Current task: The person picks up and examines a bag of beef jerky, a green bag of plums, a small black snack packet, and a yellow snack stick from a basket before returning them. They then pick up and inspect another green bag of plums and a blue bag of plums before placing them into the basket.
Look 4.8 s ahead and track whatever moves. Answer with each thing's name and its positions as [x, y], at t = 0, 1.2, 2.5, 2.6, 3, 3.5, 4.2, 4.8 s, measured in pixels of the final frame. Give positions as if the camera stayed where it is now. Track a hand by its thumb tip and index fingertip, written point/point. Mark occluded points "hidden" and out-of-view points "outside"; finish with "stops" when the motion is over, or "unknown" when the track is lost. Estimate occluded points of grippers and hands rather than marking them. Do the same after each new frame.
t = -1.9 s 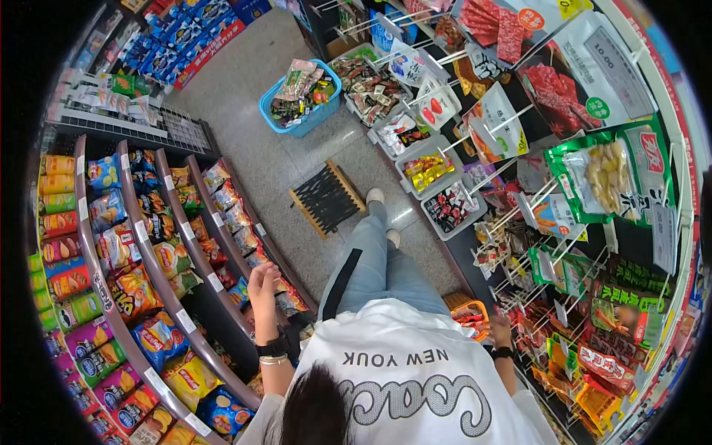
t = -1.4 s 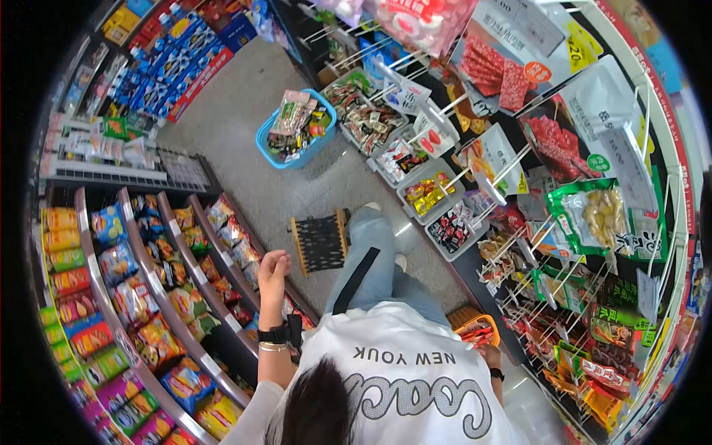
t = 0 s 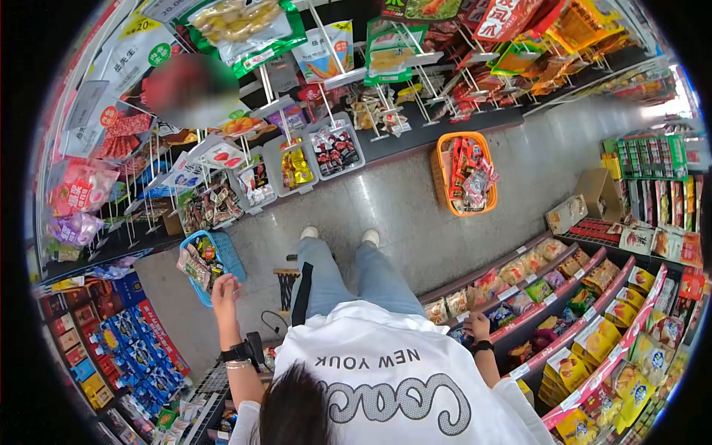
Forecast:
blue plastic basket: [212, 267] [212, 267] [212, 271] [216, 272] [229, 279] stops
beef jerky bag with green label: [192, 265] [192, 265] [192, 265] [192, 265] [192, 265] [192, 265] [218, 279] [202, 286]
left hand: [229, 281]/[231, 277] [241, 276]/[242, 276] [232, 283]/[228, 281] [237, 282]/[232, 279] [256, 298]/[250, 295] [251, 301]/[251, 304] [220, 283]/[211, 292] [199, 301]/[197, 299]
right hand: [471, 315]/[468, 315] [399, 265]/[401, 266] [357, 220]/[360, 216] [355, 219]/[358, 214] [326, 217]/[327, 213] [266, 232]/[265, 229] [202, 265]/[202, 263] [202, 279]/[201, 272]

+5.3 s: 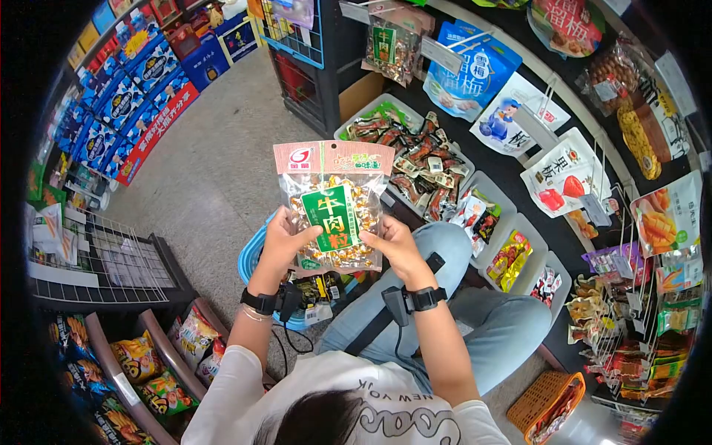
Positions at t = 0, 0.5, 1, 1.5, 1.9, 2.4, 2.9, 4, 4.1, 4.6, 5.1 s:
beef jerky bag with green label: [333, 207] [379, 186] [338, 193] [355, 209] [349, 172] [356, 137] [356, 67] [358, 59] [359, 58] [373, 50] [388, 48]
left hand: [319, 229]/[307, 208] [343, 221]/[312, 187] [320, 213]/[322, 201] [325, 220]/[327, 207] [370, 223]/[349, 185] [333, 130]/[335, 127] [335, 61]/[325, 57] [338, 51]/[328, 45] [340, 51]/[329, 46] [355, 48]/[340, 41] [381, 43]/[355, 26]
right hand: [360, 233]/[361, 223] [374, 225]/[383, 204] [387, 215]/[401, 193] [371, 247]/[369, 228] [344, 235]/[354, 190] [381, 152]/[390, 136] [380, 79]/[389, 65] [381, 73]/[391, 61] [381, 73]/[392, 61] [377, 74]/[404, 55] [382, 75]/[412, 57]

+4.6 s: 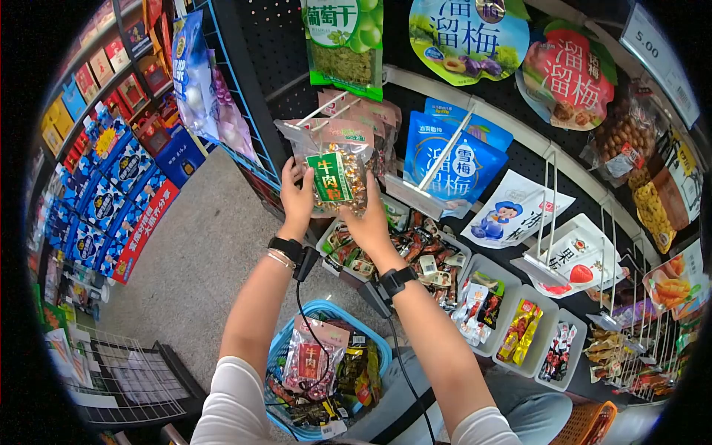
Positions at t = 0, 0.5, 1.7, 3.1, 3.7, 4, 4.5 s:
beef jerky bag with green label: [334, 167] [351, 158] [342, 159] stops
beef jerky bag with red label: [314, 359] [314, 359] [311, 355] [308, 353] [335, 375] [343, 366] [321, 330]
left hand: [312, 170]/[294, 160] [341, 156]/[308, 136] [303, 360]/[288, 349] [331, 379]/[317, 354] [318, 383]/[323, 367] [320, 374]/[305, 348] [303, 328]/[308, 316]
right hand: [342, 209]/[370, 174] [348, 207]/[380, 171] [326, 351]/[342, 337] [329, 405]/[327, 380] [370, 384]/[369, 364] [357, 387]/[357, 368] [356, 347]/[369, 317]

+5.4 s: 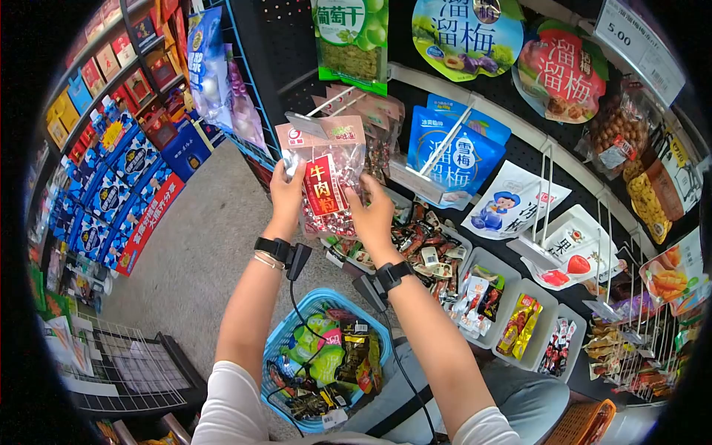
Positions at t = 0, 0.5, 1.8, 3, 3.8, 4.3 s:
beef jerky bag with red label: [325, 178] [331, 170] [341, 162] stops
round green plum bag: [324, 363] [324, 363] [327, 361] [334, 380] [330, 373] [362, 382]
left hand: [304, 162]/[301, 162] [312, 153]/[309, 150] [329, 361]/[317, 349] [334, 371]/[324, 345] [322, 364]/[321, 346] [337, 364]/[330, 344]
right hand: [349, 190]/[360, 176] [354, 183]/[366, 171] [343, 340]/[346, 331] [346, 378]/[344, 356] [364, 365]/[380, 327] [379, 369]/[383, 356]

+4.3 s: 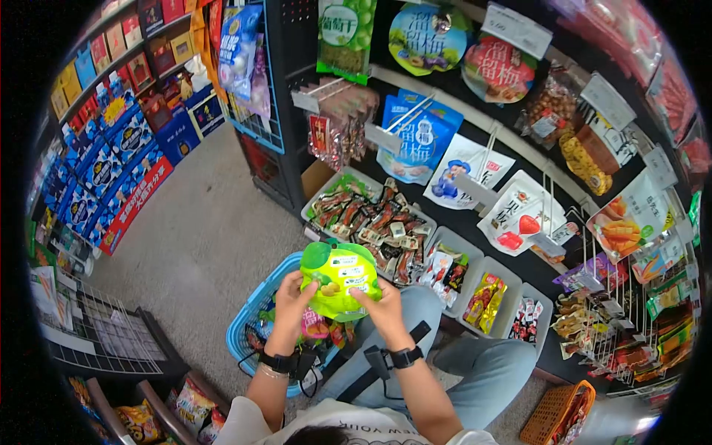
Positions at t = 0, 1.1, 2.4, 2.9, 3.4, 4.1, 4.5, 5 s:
round green plum bag: [339, 280] [391, 109] [417, 36] [411, 35] [420, 36] [430, 50] stops
round pink plum bag: [315, 325] [315, 325] [315, 325] [315, 325] [315, 325] [315, 325] [315, 325] [311, 308]
left hand: [317, 286]/[311, 272] [356, 96]/[354, 90] [392, 28]/[366, 6] [394, 28]/outside [413, 56]/[387, 21] [372, 71]/[362, 42] [300, 279]/[294, 265] [306, 306]/[291, 300]
right hand: [353, 290]/[357, 281] [409, 130]/[416, 117] [425, 54]/[440, 48] [420, 49]/[436, 44] [433, 51]/[449, 45] [426, 65]/[435, 54] [306, 255]/[306, 247] [322, 295]/[329, 289]

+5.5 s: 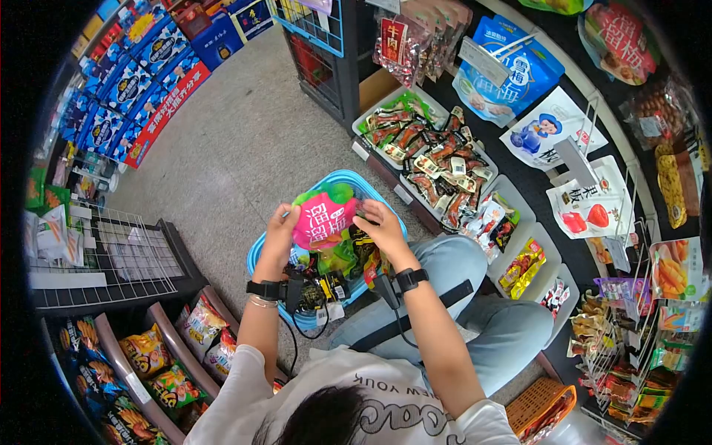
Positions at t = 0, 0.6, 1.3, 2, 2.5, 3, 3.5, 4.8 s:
round pink plum bag: [325, 218] [379, 232] [368, 199] [397, 232] [463, 204] [654, 141] [672, 90] [673, 99]
left hand: [298, 207]/[298, 214] [368, 232]/[367, 218] [350, 209]/[356, 206] [365, 215]/[368, 209] [445, 215]/[445, 191] [622, 98]/[610, 75] [657, 69]/[626, 8] unknown
right hand: [354, 219]/[365, 203] [396, 242]/[395, 223] [383, 246]/[382, 224] [397, 256]/[402, 229] [447, 268]/[468, 242] [640, 165]/[660, 155] [651, 96]/[674, 107] [648, 105]/[668, 111]

